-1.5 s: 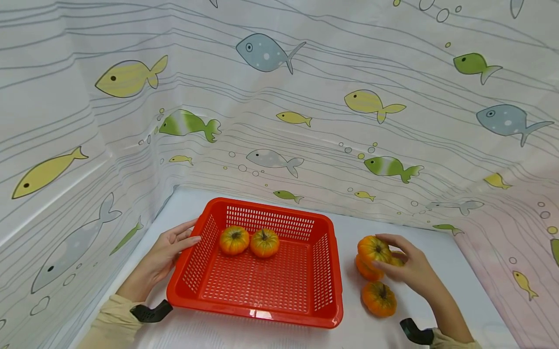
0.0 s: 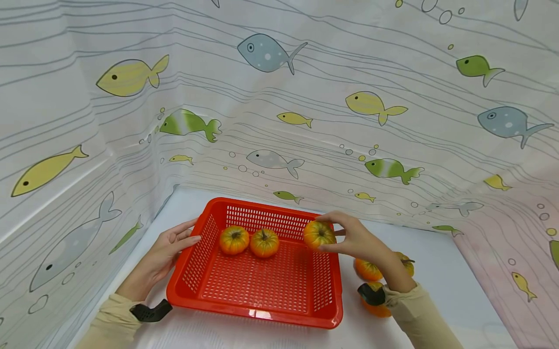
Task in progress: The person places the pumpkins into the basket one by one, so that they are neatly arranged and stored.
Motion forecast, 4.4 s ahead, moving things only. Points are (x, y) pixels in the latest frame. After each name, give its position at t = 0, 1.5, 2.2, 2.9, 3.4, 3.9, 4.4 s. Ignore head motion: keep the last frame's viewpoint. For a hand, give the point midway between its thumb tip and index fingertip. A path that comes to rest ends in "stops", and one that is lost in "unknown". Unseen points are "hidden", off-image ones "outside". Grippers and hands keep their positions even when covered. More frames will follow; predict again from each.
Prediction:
small orange pumpkin: (319, 236) (292, 243) (295, 248) stops
right hand: (311, 236) (283, 242) (284, 248) (282, 251) (281, 248) (283, 246) (300, 235)

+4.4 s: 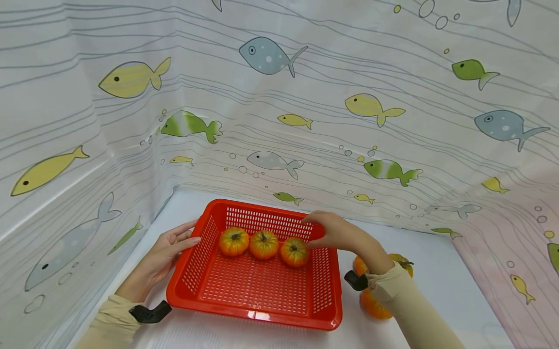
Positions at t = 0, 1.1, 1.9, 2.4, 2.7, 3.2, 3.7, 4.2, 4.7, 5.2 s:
small orange pumpkin: (399, 267) (399, 267) (399, 267) (397, 269) (397, 268) (398, 268) (402, 258) (386, 248) (370, 239) (345, 238)
right hand: (300, 236) (366, 245) (390, 264) (394, 266) (395, 266) (395, 266) (399, 257) (383, 246) (367, 238) (339, 237)

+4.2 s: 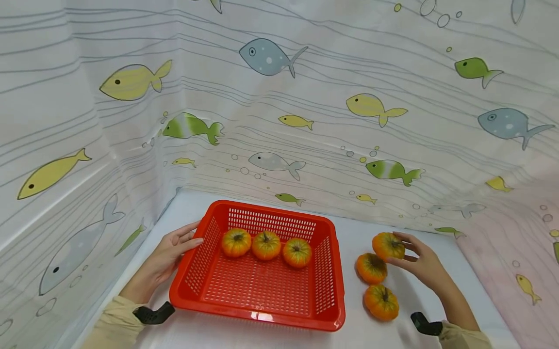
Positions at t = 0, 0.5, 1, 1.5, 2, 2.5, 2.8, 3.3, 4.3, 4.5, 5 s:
small orange pumpkin: (389, 247) (372, 238) (346, 237) (306, 239) (279, 246) (256, 256) (246, 265) (235, 278) stops
right hand: (386, 246) (370, 238) (342, 237) (301, 239) (273, 246) (249, 258) (238, 266) (226, 278) (256, 259) (274, 254) (328, 253)

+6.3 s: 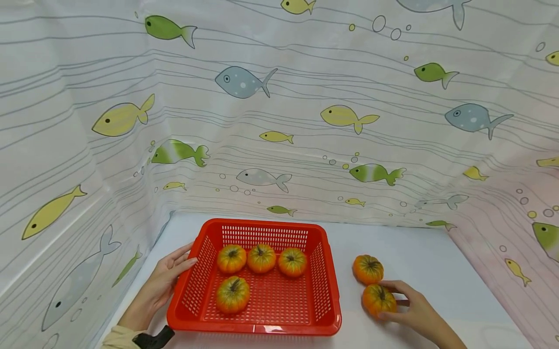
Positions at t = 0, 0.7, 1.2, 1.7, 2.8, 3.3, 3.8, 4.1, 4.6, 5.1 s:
small orange pumpkin: (378, 302) (379, 301) (376, 287) (366, 272) (320, 264) (294, 266) (271, 274) (266, 282) (263, 291) (263, 292)
right hand: (374, 299) (375, 298) (373, 287) (362, 271) (314, 265) (286, 268) (262, 276) (257, 283) (255, 292) (255, 290)

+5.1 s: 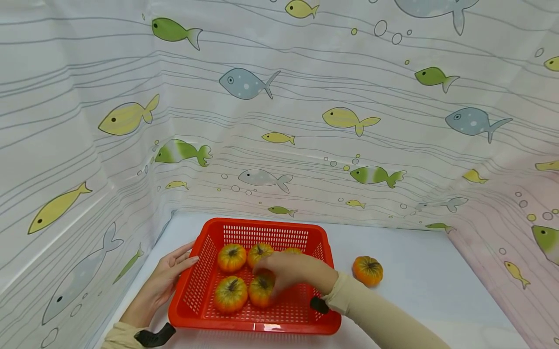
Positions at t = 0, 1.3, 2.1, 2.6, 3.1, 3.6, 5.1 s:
right hand: (255, 289) (324, 250) (363, 264) (363, 268) (364, 267) (362, 258) unknown

